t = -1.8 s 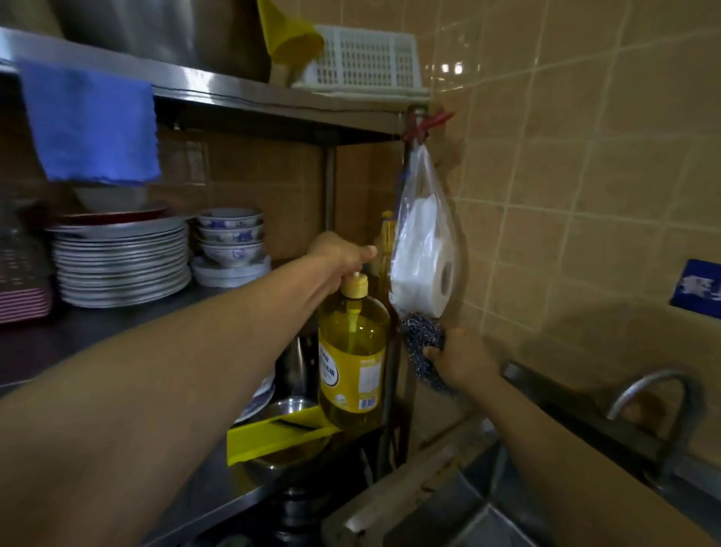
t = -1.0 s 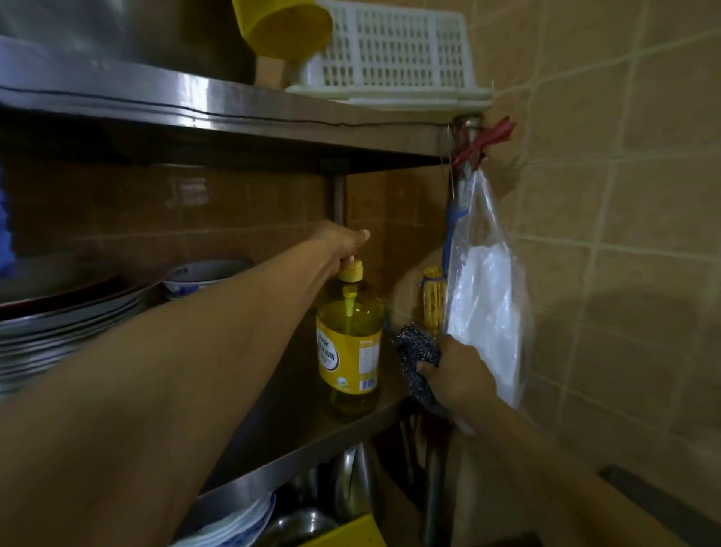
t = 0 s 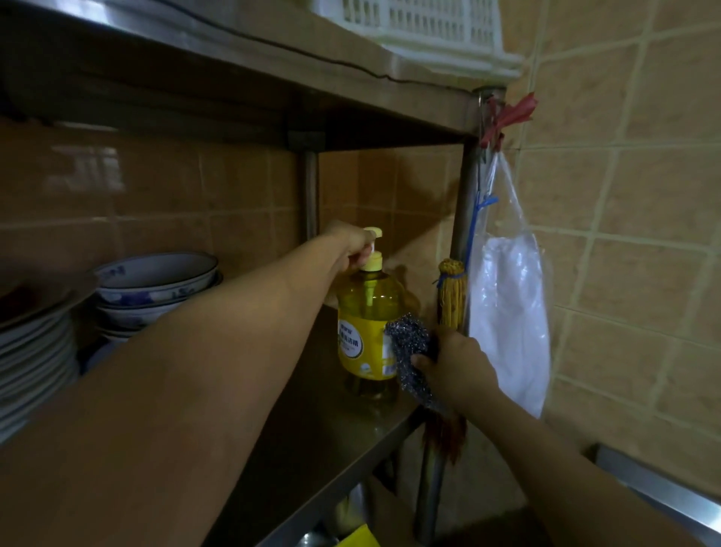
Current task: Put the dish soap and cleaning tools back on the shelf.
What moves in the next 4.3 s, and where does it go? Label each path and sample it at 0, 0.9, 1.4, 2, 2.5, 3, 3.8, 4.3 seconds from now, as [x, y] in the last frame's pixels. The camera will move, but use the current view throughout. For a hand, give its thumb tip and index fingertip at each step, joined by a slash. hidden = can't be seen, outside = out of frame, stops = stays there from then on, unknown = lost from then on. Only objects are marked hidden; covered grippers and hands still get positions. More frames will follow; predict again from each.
steel wool scrubber: [410, 352] [313, 398] [354, 432] [354, 432] hidden hidden hidden hidden
left hand: [372, 237]/[376, 240] [306, 346]/[302, 344] [408, 381]/[406, 383] outside unknown
right hand: [412, 352]/[428, 337] [313, 404]/[336, 379] [442, 444]/[474, 399] outside unknown

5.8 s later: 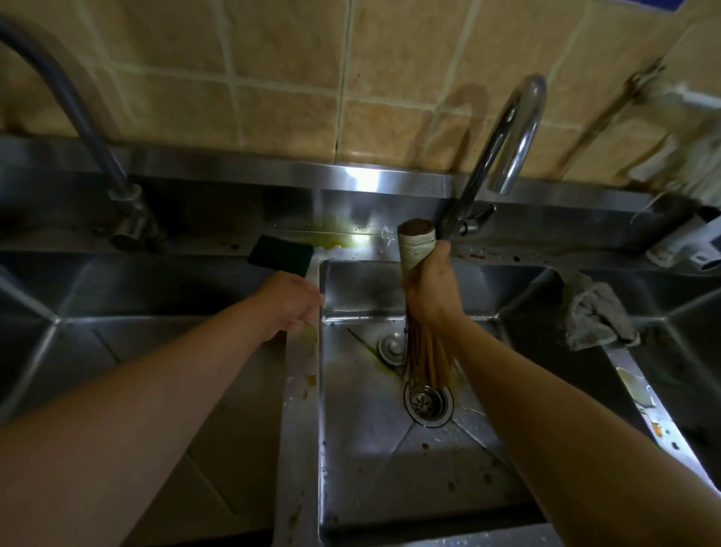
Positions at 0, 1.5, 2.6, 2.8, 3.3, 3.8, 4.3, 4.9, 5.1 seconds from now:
bamboo pot brush with white-wrapped handle: [425, 316] [430, 328] [526, 358] [531, 354] [547, 357] [547, 354] [543, 355] stops
green scouring pad: [282, 255] [331, 260] [444, 315] [460, 318] [472, 308] [476, 312] [485, 322] [467, 320] [477, 321]
left hand: [320, 301]/[321, 301] [316, 253]/[313, 254] [432, 309]/[428, 294] [462, 309]/[445, 298] [473, 304]/[465, 308] [468, 319]/[453, 286] [474, 321]/[483, 302] [457, 325]/[465, 304] [470, 335]/[471, 300]
right hand: [413, 279]/[427, 245] [416, 284]/[440, 250] [514, 320]/[541, 283] [520, 321]/[543, 284] [539, 320]/[561, 286] [536, 323]/[566, 280] [534, 323]/[564, 282] [528, 322]/[552, 287] [533, 322]/[554, 291]

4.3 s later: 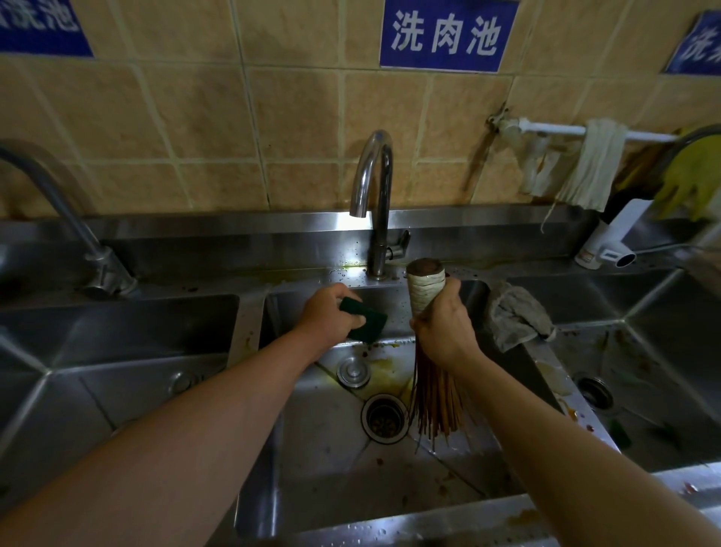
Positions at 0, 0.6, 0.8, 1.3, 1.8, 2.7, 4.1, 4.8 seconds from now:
bamboo pot brush with white-wrapped handle: [434, 347] [430, 348] [434, 350] [434, 346] [431, 351] [418, 350] [426, 349] [444, 351]
green scouring pad: [363, 319] [363, 323] [373, 324] [374, 341] [374, 352] [361, 340] [371, 346] [388, 344]
left hand: [361, 321]/[362, 304] [360, 329]/[362, 310] [373, 338]/[370, 307] [373, 346]/[371, 326] [368, 352]/[375, 338] [360, 350]/[357, 325] [371, 352]/[375, 331] [381, 346]/[396, 334]
right hand: [415, 319]/[435, 282] [414, 319]/[428, 287] [420, 319]/[432, 291] [421, 324]/[432, 293] [420, 327]/[430, 298] [406, 336]/[422, 309] [415, 330]/[429, 305] [433, 334]/[448, 308]

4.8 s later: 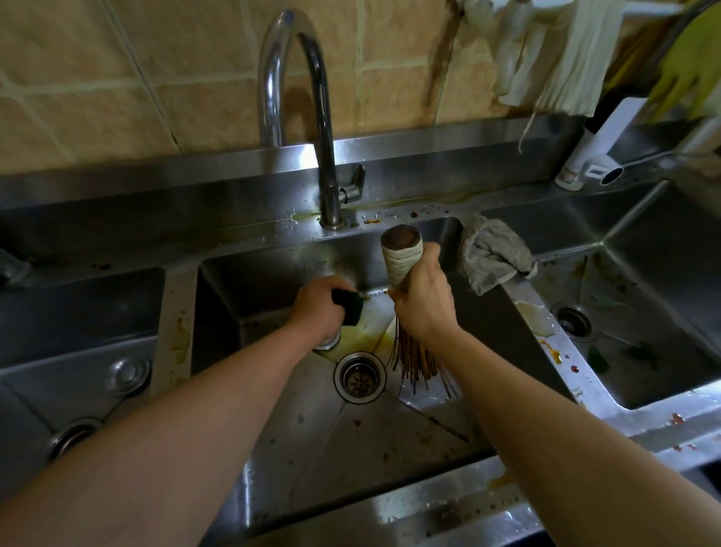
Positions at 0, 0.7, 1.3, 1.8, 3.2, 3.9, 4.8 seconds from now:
bamboo pot brush with white-wrapped handle: [411, 308] [416, 311] [416, 314] [404, 308] outside hidden hidden
green scouring pad: [347, 306] [358, 311] [345, 317] [321, 295] outside hidden hidden
left hand: [340, 309]/[356, 293] [346, 313]/[369, 308] [335, 319]/[356, 305] [331, 310]/[309, 279] outside unknown
right hand: [397, 289]/[412, 256] [403, 293]/[419, 262] [403, 293]/[418, 262] [387, 292]/[401, 254] outside unknown

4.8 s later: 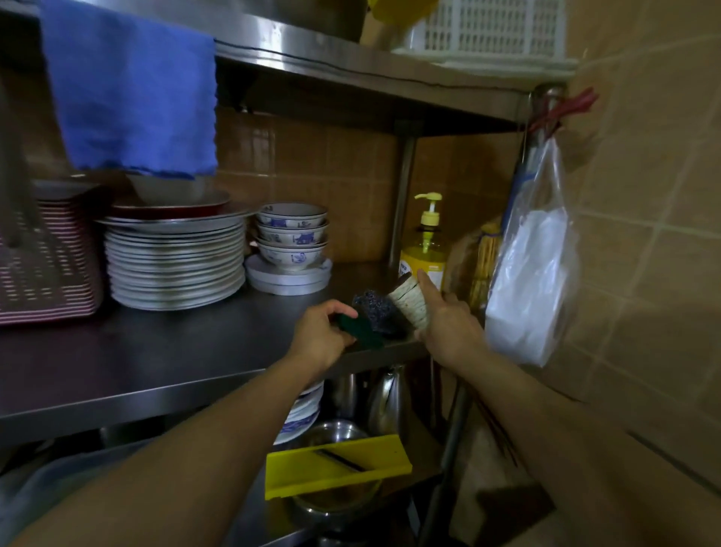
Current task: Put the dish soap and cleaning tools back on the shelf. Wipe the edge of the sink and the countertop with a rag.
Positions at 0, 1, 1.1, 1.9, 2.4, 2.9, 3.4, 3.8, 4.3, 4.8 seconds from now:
bamboo pot brush with white-wrapped handle: [453, 361] [449, 347] [443, 345] [356, 324] [366, 325] [375, 327] [375, 327] [375, 327] [375, 327] hidden
green scouring pad: [359, 329] [391, 295] [390, 295] [391, 294] [391, 294] [391, 294] [391, 294] [391, 294] hidden hidden
left hand: [352, 339]/[356, 319] [380, 301]/[386, 276] [374, 301]/[378, 272] [306, 306]/[309, 292] [302, 306]/[307, 294] [309, 305]/[314, 293] [376, 314]/[377, 293] [486, 395]/[486, 363] outside unknown
right hand: [414, 327]/[421, 261] [418, 312]/[432, 259] [410, 308]/[424, 256] [330, 302]/[340, 260] unknown

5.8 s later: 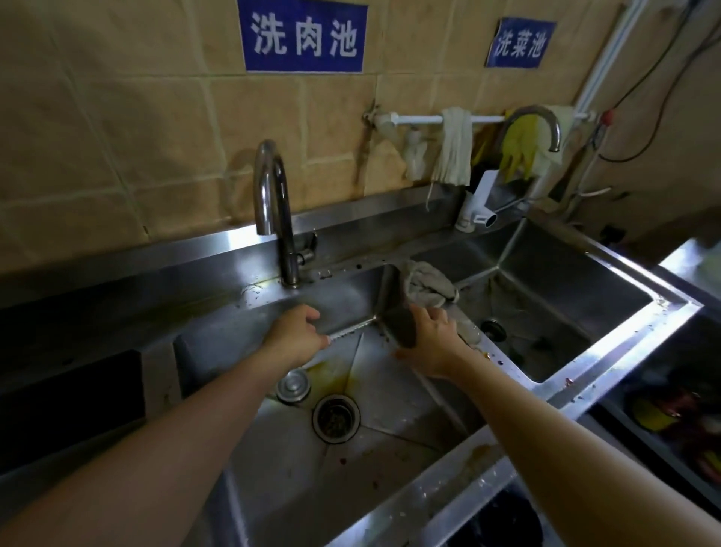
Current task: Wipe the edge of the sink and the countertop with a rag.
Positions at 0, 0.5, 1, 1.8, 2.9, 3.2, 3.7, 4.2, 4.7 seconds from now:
gray rag: [428, 284] [419, 282] [420, 290] [374, 332] [326, 397] [343, 393] [347, 386] [356, 380] [386, 346]
round metal drain stopper: [293, 386] [293, 386] [293, 386] [293, 386] [300, 395] [309, 398] [327, 390] [331, 378] [368, 341]
left hand: [329, 338]/[317, 315] [354, 315]/[345, 299] [352, 318]/[338, 305] [321, 354]/[312, 342] [312, 407]/[292, 381] [305, 410]/[303, 378] [319, 397]/[330, 377] [331, 393]/[323, 356] [369, 359]/[361, 328]
right hand: [392, 348]/[412, 298] [414, 299]/[421, 265] [412, 291]/[408, 263] [370, 321]/[372, 302] [327, 400]/[316, 392] [346, 394]/[335, 389] [353, 388]/[344, 374] [364, 378]/[355, 368] [388, 335]/[386, 326]

